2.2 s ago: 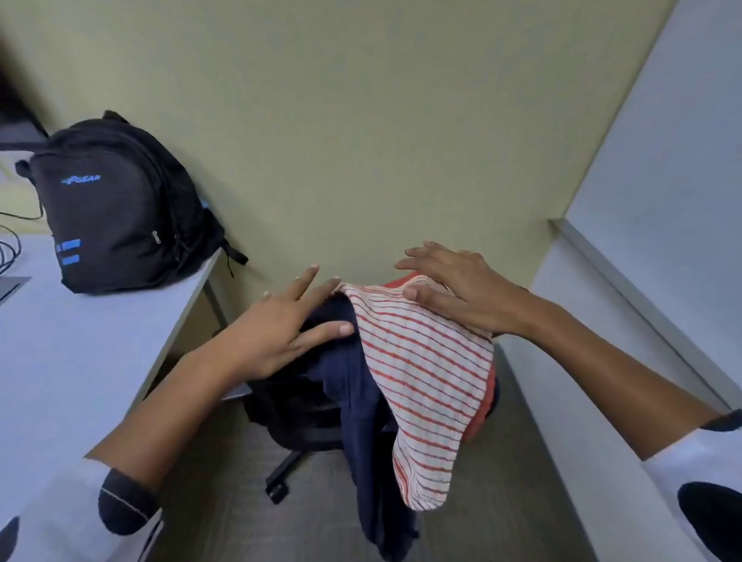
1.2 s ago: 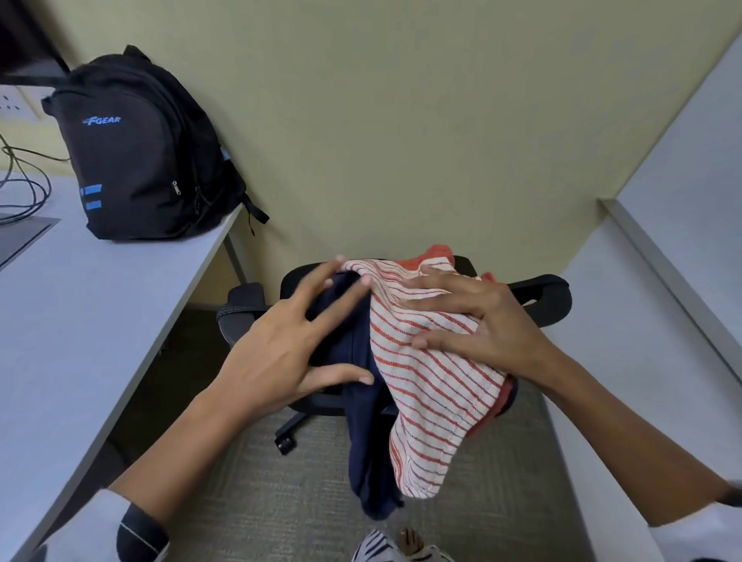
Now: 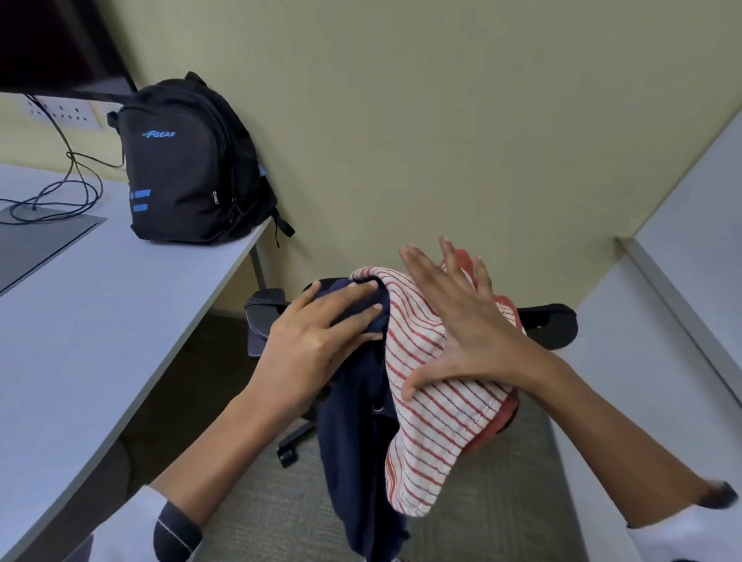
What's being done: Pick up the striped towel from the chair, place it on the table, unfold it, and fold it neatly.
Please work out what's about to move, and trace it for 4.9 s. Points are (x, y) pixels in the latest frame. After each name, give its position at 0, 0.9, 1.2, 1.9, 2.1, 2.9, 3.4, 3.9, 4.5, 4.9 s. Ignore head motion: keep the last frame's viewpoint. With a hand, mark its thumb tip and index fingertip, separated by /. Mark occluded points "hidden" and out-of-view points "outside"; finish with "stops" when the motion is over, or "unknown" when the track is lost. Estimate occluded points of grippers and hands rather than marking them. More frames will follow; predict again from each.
red and cream striped towel: (435, 388) (383, 380) (359, 351) (295, 240) (242, 232) outside outside outside outside outside
dark blue hoodie: (354, 406) (307, 389) (284, 390) (229, 337) (168, 341) outside outside outside outside outside
left hand: (372, 325)/(376, 310) (379, 364)/(326, 234) (366, 289)/(352, 251) (225, 168)/(228, 154) (159, 182)/(173, 159) outside outside outside outside outside
right hand: (397, 394)/(403, 248) (370, 294)/(340, 272) (358, 247)/(332, 219) (344, 291)/(347, 249) (324, 234)/(319, 241) outside outside outside outside outside

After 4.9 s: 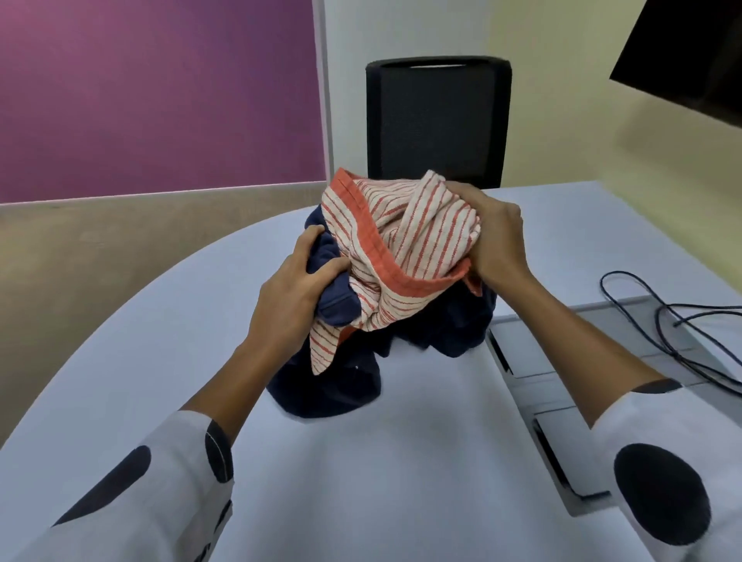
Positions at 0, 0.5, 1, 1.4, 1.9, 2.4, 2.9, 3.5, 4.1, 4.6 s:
red and cream striped towel: (397, 246) (375, 325) (375, 323) (370, 326) (371, 326) (399, 327) (417, 320) (437, 319) (401, 282) (414, 339)
dark blue hoodie: (377, 342) (429, 280) (384, 338) stops
left hand: (347, 266)/(340, 228) (309, 366)/(326, 310) (396, 336)/(378, 285) (374, 332)/(366, 292) (358, 284)/(352, 279) (341, 304)/(373, 298) (284, 293)/(316, 286) (108, 428)/(128, 414) (28, 234)/(35, 240) outside
right hand: (450, 209)/(439, 185) (423, 343)/(411, 273) (378, 363)/(379, 275) (360, 355)/(373, 286) (363, 310)/(379, 263) (432, 260)/(416, 258) (602, 216)/(600, 192) unknown

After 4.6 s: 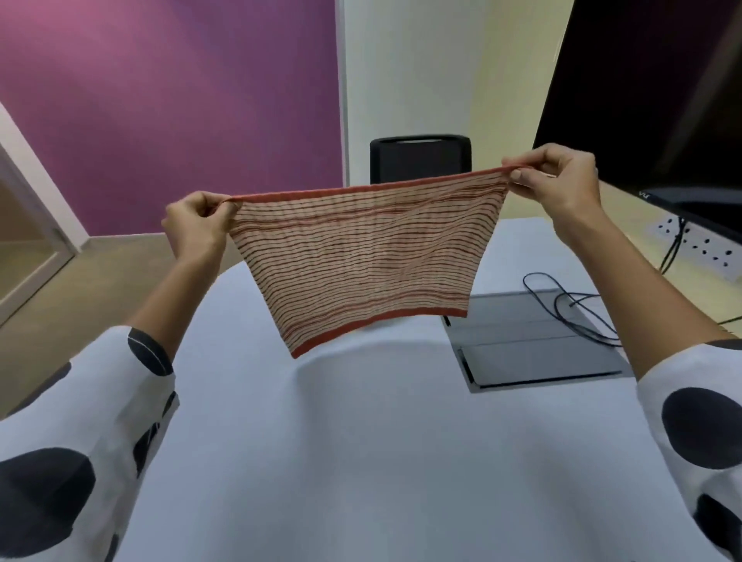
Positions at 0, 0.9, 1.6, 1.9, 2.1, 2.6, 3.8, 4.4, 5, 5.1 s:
red and cream striped towel: (365, 255) (376, 468) (372, 456) (372, 456) (372, 456) (372, 456) (363, 449) (363, 410) (362, 381) (361, 381)
left hand: (237, 212)/(238, 211) outside (358, 499)/(338, 464) (348, 437)/(333, 411) (339, 436)/(323, 399) (339, 426)/(320, 390) outside (262, 397)/(267, 393) (265, 339)/(269, 344) (265, 338)/(268, 345)
right hand: (512, 187)/(509, 177) outside (410, 555)/(415, 502) (433, 410)/(444, 387) (414, 387)/(431, 364) (401, 389)/(419, 357) (480, 561)/(471, 529) (455, 369)/(457, 369) (434, 323)/(437, 325) (432, 321)/(436, 324)

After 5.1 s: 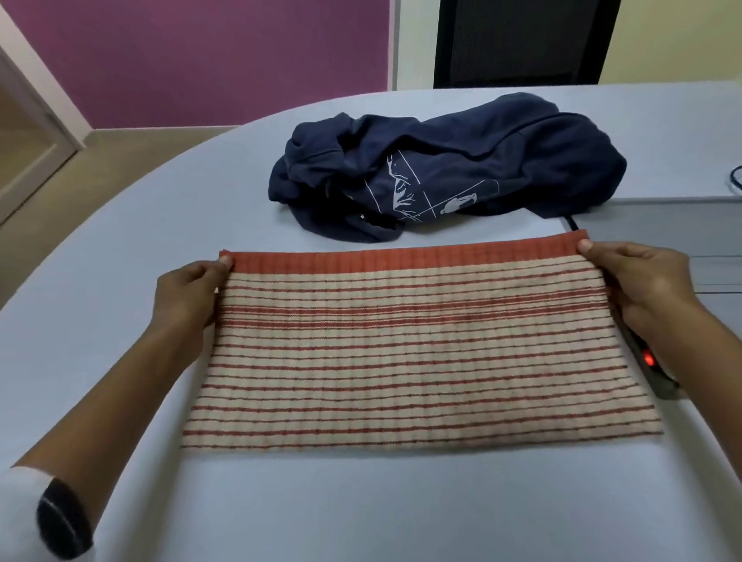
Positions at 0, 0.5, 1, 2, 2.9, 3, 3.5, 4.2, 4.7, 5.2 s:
red and cream striped towel: (415, 348) (409, 351) (407, 348) (407, 347) (327, 361) (300, 364) (287, 358) (297, 351) (305, 369) (309, 375)
left hand: (229, 253)/(238, 266) (235, 258)/(215, 260) (342, 320)/(322, 268) (289, 356)/(266, 305) (181, 388)/(200, 344) (178, 386)/(197, 342) (160, 381)/(186, 337) (215, 380)/(226, 339) (212, 383)/(225, 338) (187, 387)/(208, 376)
right hand: (577, 242)/(580, 249) (558, 245)/(572, 244) (343, 321)/(363, 273) (578, 319)/(591, 312) (322, 292)/(356, 261) (272, 300)/(307, 267) (184, 344)/(207, 348) (322, 313)/(358, 263) (321, 405)/(347, 326) (387, 363)/(414, 367)

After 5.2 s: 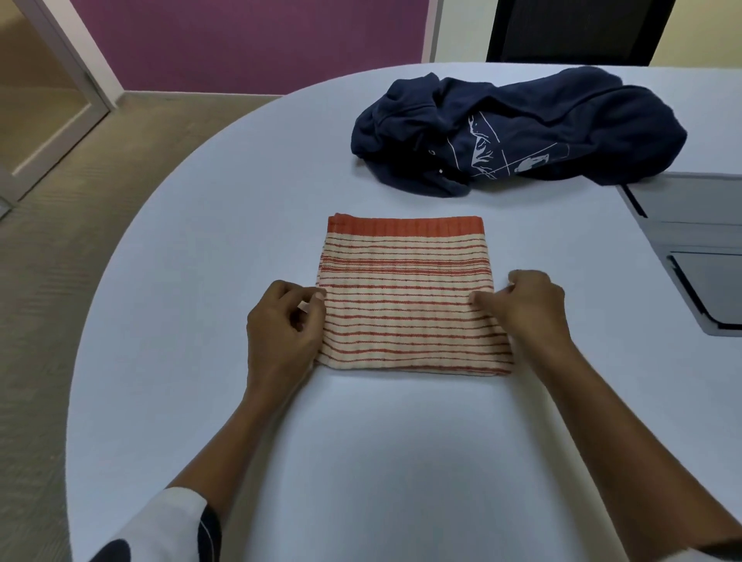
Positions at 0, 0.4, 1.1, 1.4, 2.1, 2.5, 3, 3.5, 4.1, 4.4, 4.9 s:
red and cream striped towel: (408, 295) (385, 290) (357, 291) (363, 290) (363, 290) (395, 315) (457, 364) outside outside outside outside
left hand: (318, 292)/(323, 291) (317, 290)/(321, 281) (295, 280)/(311, 285) (332, 265)/(323, 235) (346, 307)/(334, 263) (368, 336)/(368, 289) (449, 430)/(417, 352) (734, 507)/(668, 399) outside outside outside
right hand: (473, 291)/(496, 296) (416, 238)/(424, 231) (321, 253)/(333, 248) (325, 285)/(335, 239) (337, 250)/(360, 209) (377, 316)/(428, 279) (458, 376)/(485, 322) outside outside outside outside

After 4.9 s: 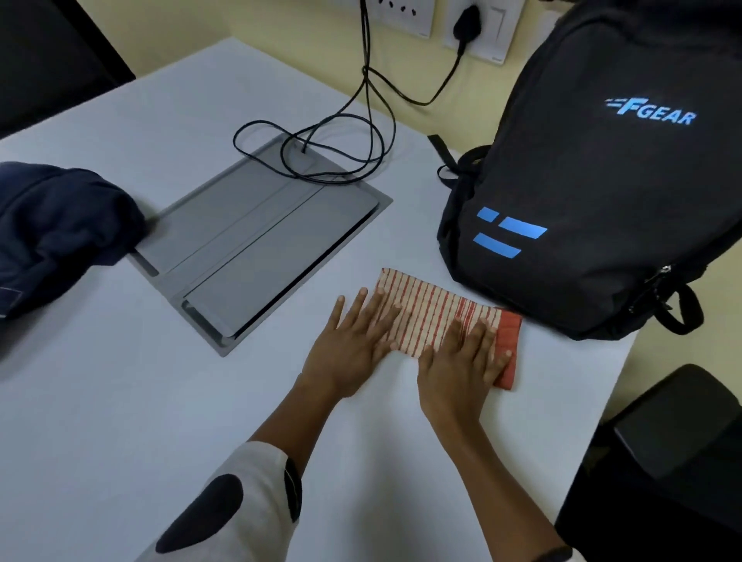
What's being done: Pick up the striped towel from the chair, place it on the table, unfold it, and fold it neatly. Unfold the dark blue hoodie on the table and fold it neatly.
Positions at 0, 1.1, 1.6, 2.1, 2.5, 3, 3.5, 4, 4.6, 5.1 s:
dark blue hoodie: (60, 229) (60, 229) outside outside outside outside outside outside outside outside
left hand: (387, 341)/(391, 296) outside outside outside outside unknown
right hand: (423, 354)/(455, 329) outside outside outside unknown

